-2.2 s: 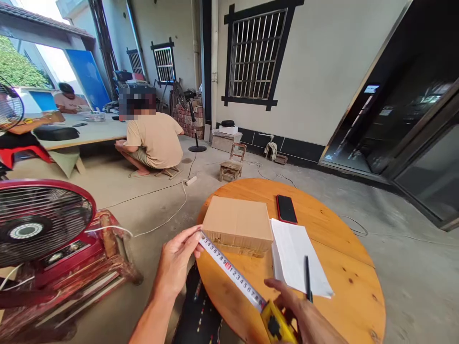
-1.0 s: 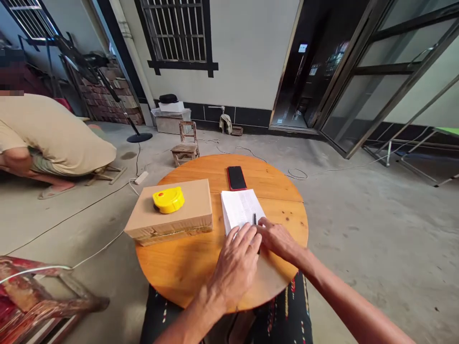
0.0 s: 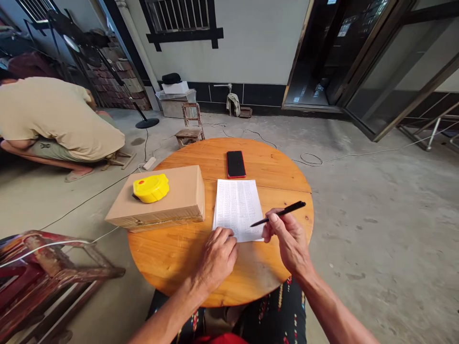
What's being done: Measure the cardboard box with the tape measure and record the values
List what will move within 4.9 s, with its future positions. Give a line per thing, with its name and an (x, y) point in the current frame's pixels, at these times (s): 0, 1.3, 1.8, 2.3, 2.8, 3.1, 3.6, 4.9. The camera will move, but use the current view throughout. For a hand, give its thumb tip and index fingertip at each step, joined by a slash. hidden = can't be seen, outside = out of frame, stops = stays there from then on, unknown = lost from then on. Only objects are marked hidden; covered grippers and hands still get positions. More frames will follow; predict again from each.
black pen: (279, 213) (272, 238) (270, 238) (269, 238) (271, 239) (272, 238) (270, 239) (273, 238)
right hand: (270, 215)/(265, 219) (253, 233)/(252, 240) (252, 233)/(250, 239) (252, 234)/(250, 239) (253, 234)/(251, 240) (254, 234)/(251, 239) (252, 235)/(250, 241) (256, 232)/(254, 238)

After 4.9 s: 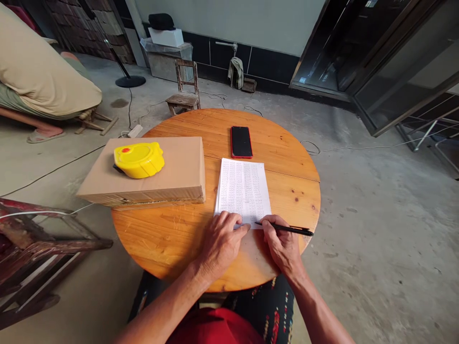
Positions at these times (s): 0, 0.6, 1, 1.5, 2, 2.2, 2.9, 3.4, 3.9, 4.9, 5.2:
black pen: (285, 228) (284, 228) (284, 227) (287, 229) (285, 228) (286, 227) (288, 228) (287, 228) (288, 228) (306, 230) (316, 236)
left hand: (239, 229)/(250, 230) (239, 229)/(249, 230) (238, 229)/(249, 231) (239, 229)/(249, 230) (237, 229)/(249, 230) (238, 229)/(249, 230) (238, 229)/(249, 230) (239, 229)/(249, 230) (238, 229)/(250, 230) (235, 230)/(249, 230) (222, 229)/(237, 222)
right hand: (266, 221)/(262, 226) (264, 221)/(260, 227) (264, 221)/(259, 227) (267, 221)/(262, 227) (266, 221)/(261, 227) (266, 221)/(262, 227) (269, 220)/(264, 226) (267, 220)/(263, 226) (267, 221)/(263, 228) (290, 217)/(284, 213) (295, 219)/(290, 212)

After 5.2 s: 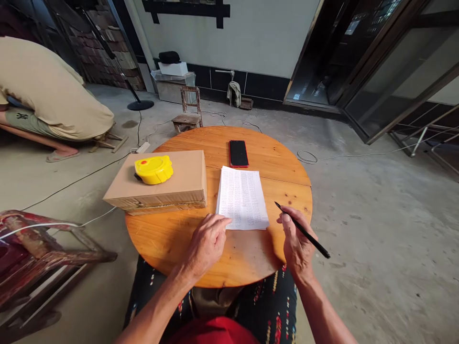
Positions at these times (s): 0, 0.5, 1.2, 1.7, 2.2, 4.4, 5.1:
yellow tape measure: (154, 169) (154, 169) (154, 169) (154, 169) (154, 169) hidden (201, 166)
black pen: (303, 230) (255, 206) (241, 207) stops
left hand: (221, 228)/(234, 222) (220, 235)/(231, 231) (220, 233)/(232, 231) (219, 237)/(231, 233) (226, 242)/(229, 237) (71, 215)/(95, 204) (115, 172)/(128, 165)
right hand: (283, 215)/(279, 211) (256, 204)/(245, 196) (266, 222)/(260, 214) (267, 217)/(261, 209) (207, 196)/(204, 180) unknown

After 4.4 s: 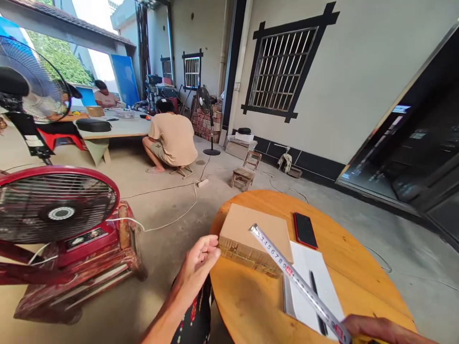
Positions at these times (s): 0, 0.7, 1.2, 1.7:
yellow tape measure: hidden (304, 244) (315, 317) (351, 300)
brown cardboard box: (255, 239) (255, 232) (250, 250) (254, 252)
left hand: (219, 247)/(219, 239) (234, 219)/(234, 213) (221, 249)/(217, 233) (221, 231)/(214, 218)

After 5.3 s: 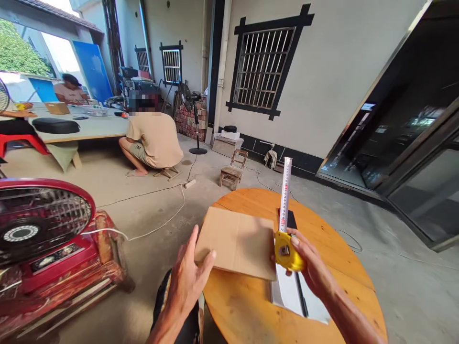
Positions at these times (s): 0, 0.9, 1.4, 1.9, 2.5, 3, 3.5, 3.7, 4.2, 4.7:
yellow tape measure: (288, 252) hidden hidden (277, 320) (239, 220) stops
brown cardboard box: (237, 245) (238, 244) (239, 235) stops
black pen: (301, 292) (301, 292) (301, 292) (301, 292) (301, 292) (300, 284) (340, 285) (420, 339) outside (369, 334)
left hand: (209, 252)/(197, 229) (214, 254)/(212, 235) (214, 240)/(209, 221) (214, 237)/(212, 234) (223, 247)/(223, 233) (310, 315)/(328, 302) (284, 318)/(291, 318) (280, 315)/(290, 312) (297, 320)/(307, 313) outside/(316, 323)

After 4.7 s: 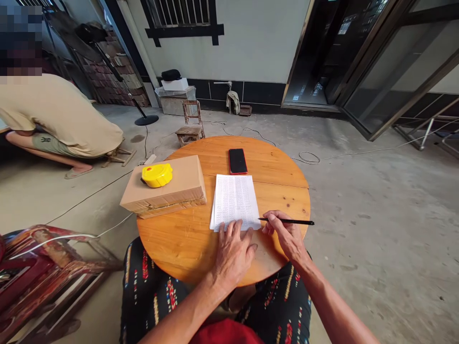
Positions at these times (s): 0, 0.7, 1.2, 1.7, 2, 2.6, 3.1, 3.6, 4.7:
black pen: (287, 221) (273, 228) stops
right hand: (269, 214)/(264, 219) (257, 224)/(255, 228) stops

